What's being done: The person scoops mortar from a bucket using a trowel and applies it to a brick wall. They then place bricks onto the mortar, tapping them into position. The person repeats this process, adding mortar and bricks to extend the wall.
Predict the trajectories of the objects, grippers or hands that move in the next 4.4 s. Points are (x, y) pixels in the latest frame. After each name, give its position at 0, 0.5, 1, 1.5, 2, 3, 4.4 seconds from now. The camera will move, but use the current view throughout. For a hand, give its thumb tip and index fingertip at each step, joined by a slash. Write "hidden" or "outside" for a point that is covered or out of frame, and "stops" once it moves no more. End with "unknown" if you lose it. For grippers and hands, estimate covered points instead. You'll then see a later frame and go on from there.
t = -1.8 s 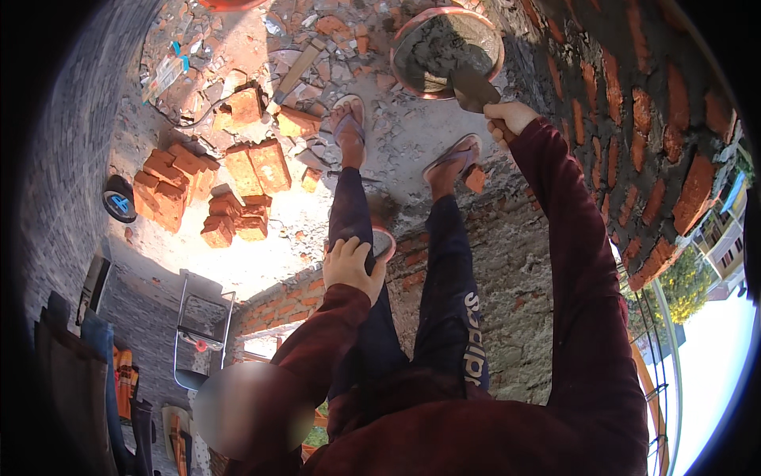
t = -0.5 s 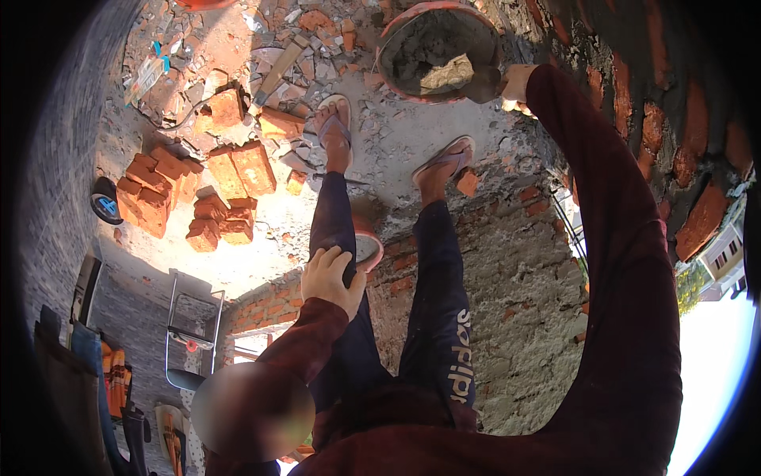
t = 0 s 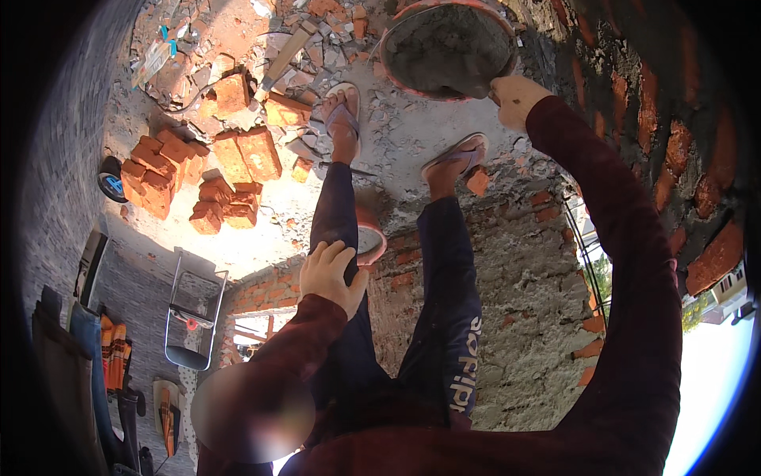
metal mason's trowel: (472, 83) (473, 78) (524, 179) (632, 356) (655, 341) (636, 313) (635, 320)
left hand: (362, 273)/(350, 253) (360, 276)/(351, 255) (351, 262)/(339, 231) (296, 234)/(279, 177) (284, 281)/(250, 216) unknown
right hand: (501, 103)/(498, 97) (496, 117)/(489, 99) (523, 244)/(529, 236) (588, 384)/(595, 375) (619, 353)/(622, 347) (621, 327)/(607, 312) (623, 322)/(616, 321)

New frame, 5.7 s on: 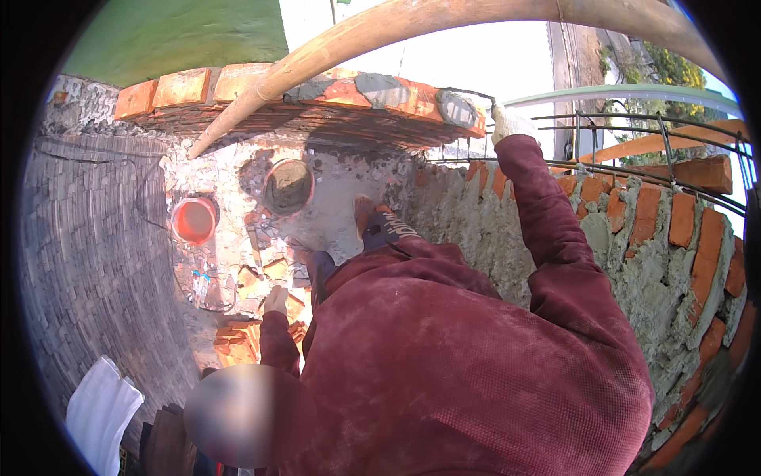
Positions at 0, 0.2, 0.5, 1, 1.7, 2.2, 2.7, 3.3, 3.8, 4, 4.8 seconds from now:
metal mason's trowel: (473, 94) (478, 95) (434, 78) (407, 111) (279, 164) (287, 169) (308, 159) (304, 176) (305, 181) (307, 184) (445, 121)
left hand: (284, 285)/(281, 282) (287, 289)/(282, 285) (307, 288)/(302, 284) (315, 289)/(309, 285) (333, 292)/(324, 288) (337, 292)/(330, 290) (332, 293)/(326, 290) (328, 292)/(323, 290) (325, 295)/(319, 291) (323, 295)/(316, 291) (293, 298)/(281, 291)
right hand: (499, 128)/(498, 114) (490, 101)/(492, 91) (454, 86)/(458, 77) (423, 139)/(428, 143) (292, 169)/(295, 162) (309, 169)/(304, 161) (321, 167)/(322, 161) (311, 173)/(315, 172) (321, 184)/(320, 183) (330, 189)/(327, 188) (472, 162)/(461, 150)

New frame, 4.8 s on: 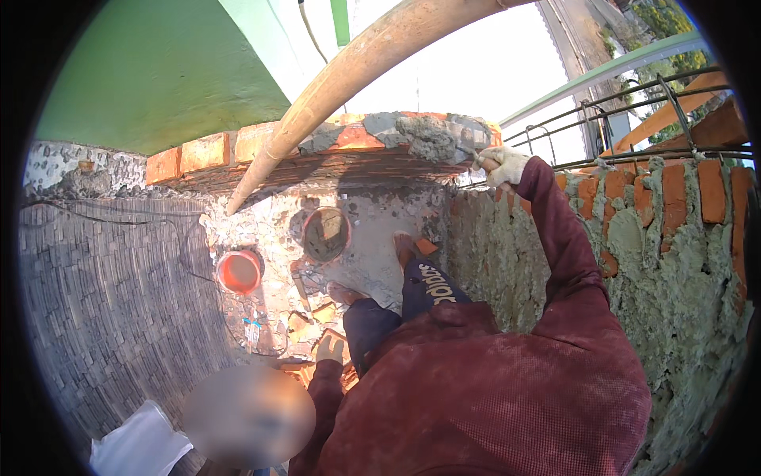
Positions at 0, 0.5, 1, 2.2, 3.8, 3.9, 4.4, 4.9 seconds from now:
metal mason's trowel: (458, 148) (470, 146) (461, 154) (337, 240) (408, 218) (418, 213) (484, 156) (488, 167)
left hand: (341, 340)/(329, 334) (331, 334)/(321, 329) (322, 310)/(313, 304) (376, 333)/(367, 331) (360, 329)/(346, 321) (355, 327)/(342, 319) (305, 315)/(292, 305) (331, 320)/(322, 312)
right hand: (493, 184)/(480, 173) (475, 180)/(480, 175) (469, 178)/(467, 190) (345, 235)/(344, 232) (436, 258)/(432, 250) (442, 256)/(438, 247) (483, 184)/(470, 180) (483, 193)/(482, 204)

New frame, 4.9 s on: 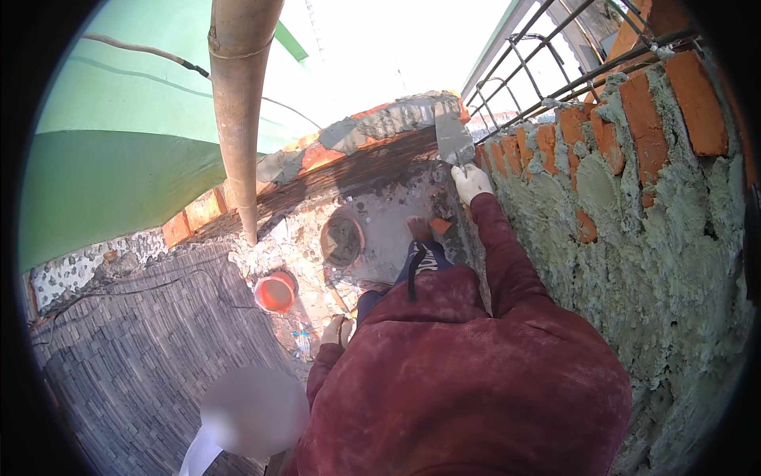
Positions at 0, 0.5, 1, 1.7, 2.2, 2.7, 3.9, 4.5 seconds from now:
metal mason's trowel: (453, 138) (386, 217) (354, 237) (347, 243) (350, 241) (350, 237) (361, 241) (341, 201)
left hand: (349, 323)/(342, 317) (395, 322)/(385, 321) (408, 315)/(401, 316) (402, 315)/(396, 314) (404, 312)/(399, 312) (405, 311)/(401, 311) (400, 311)/(394, 314) (439, 335)/(442, 332)
right hand: (456, 167)/(459, 177) (413, 230)/(419, 218) (356, 233)/(362, 226) (351, 229)/(357, 238) (360, 239)/(368, 232) (353, 233)/(361, 225) (372, 241)/(379, 231) (366, 194)/(371, 188)

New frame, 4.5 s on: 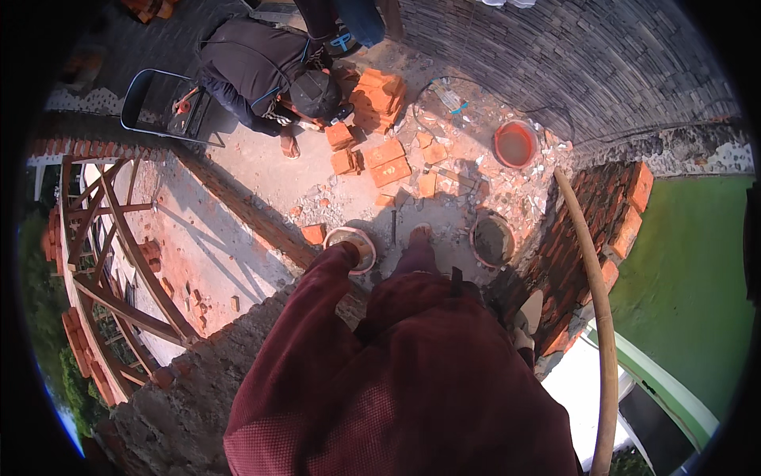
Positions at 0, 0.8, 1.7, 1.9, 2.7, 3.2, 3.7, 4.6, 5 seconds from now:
metal mason's trowel: (529, 313) (557, 258) (533, 258) (513, 259) (500, 229) (495, 226) (501, 232) (527, 236) (533, 251)
left hand: (371, 250)/(368, 248) (378, 320)/(373, 315) (385, 286)/(381, 280) (388, 268)/(383, 260) (400, 311)/(393, 307) (404, 294)/(401, 290) (400, 312)/(398, 306) (396, 302)/(391, 295) (404, 281)/(398, 271)
right hand: (515, 333)/(513, 336) (553, 281)/(555, 283) (535, 284)/(543, 278) (516, 280)/(523, 276) (505, 243)/(507, 234) (502, 237)/(502, 225) (507, 247)/(508, 242) (522, 269)/(525, 271) (523, 275)/(522, 277)

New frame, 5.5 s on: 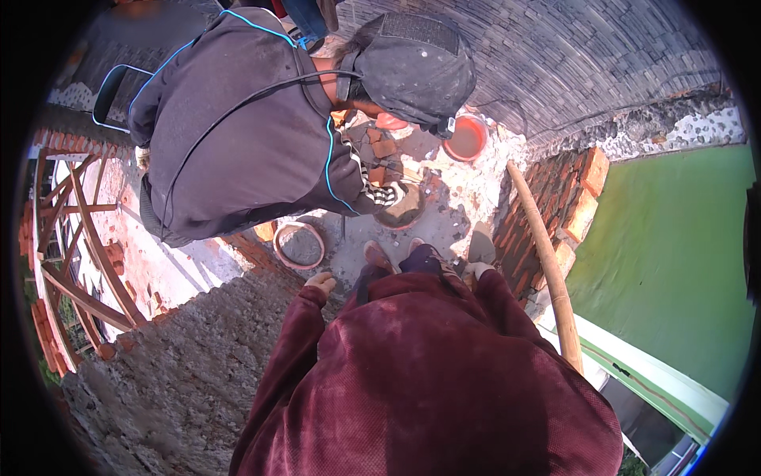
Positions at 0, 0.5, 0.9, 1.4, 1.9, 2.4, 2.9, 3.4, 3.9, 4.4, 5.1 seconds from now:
metal mason's trowel: (480, 249) (473, 235) (468, 233) (469, 222) (463, 250) (449, 304) (428, 307) (418, 317) (443, 260) (425, 244) (427, 242)
pink bucket of mortar: (300, 245) (300, 245) (300, 245) (300, 245) (300, 245) (303, 243) (351, 214) (435, 220) (438, 227) stops
left hand: (333, 280)/(331, 274) (339, 282)/(335, 274) (353, 286)/(347, 279) (336, 273)/(334, 271) (299, 250)/(283, 244) (310, 258)/(305, 266) (350, 234)/(339, 237) (422, 219)/(414, 222) (418, 210)/(418, 205) (352, 226)/(357, 219) (361, 215)/(369, 211)
right hand: (464, 264)/(463, 269) (459, 261)/(461, 266) (467, 257)/(468, 262) (483, 245)/(491, 245) (466, 282)/(475, 284) (445, 317)/(453, 316) (415, 333)/(421, 334) (407, 313)/(407, 318) (429, 277)/(433, 277) (414, 250)/(412, 251) (408, 251)/(408, 252)

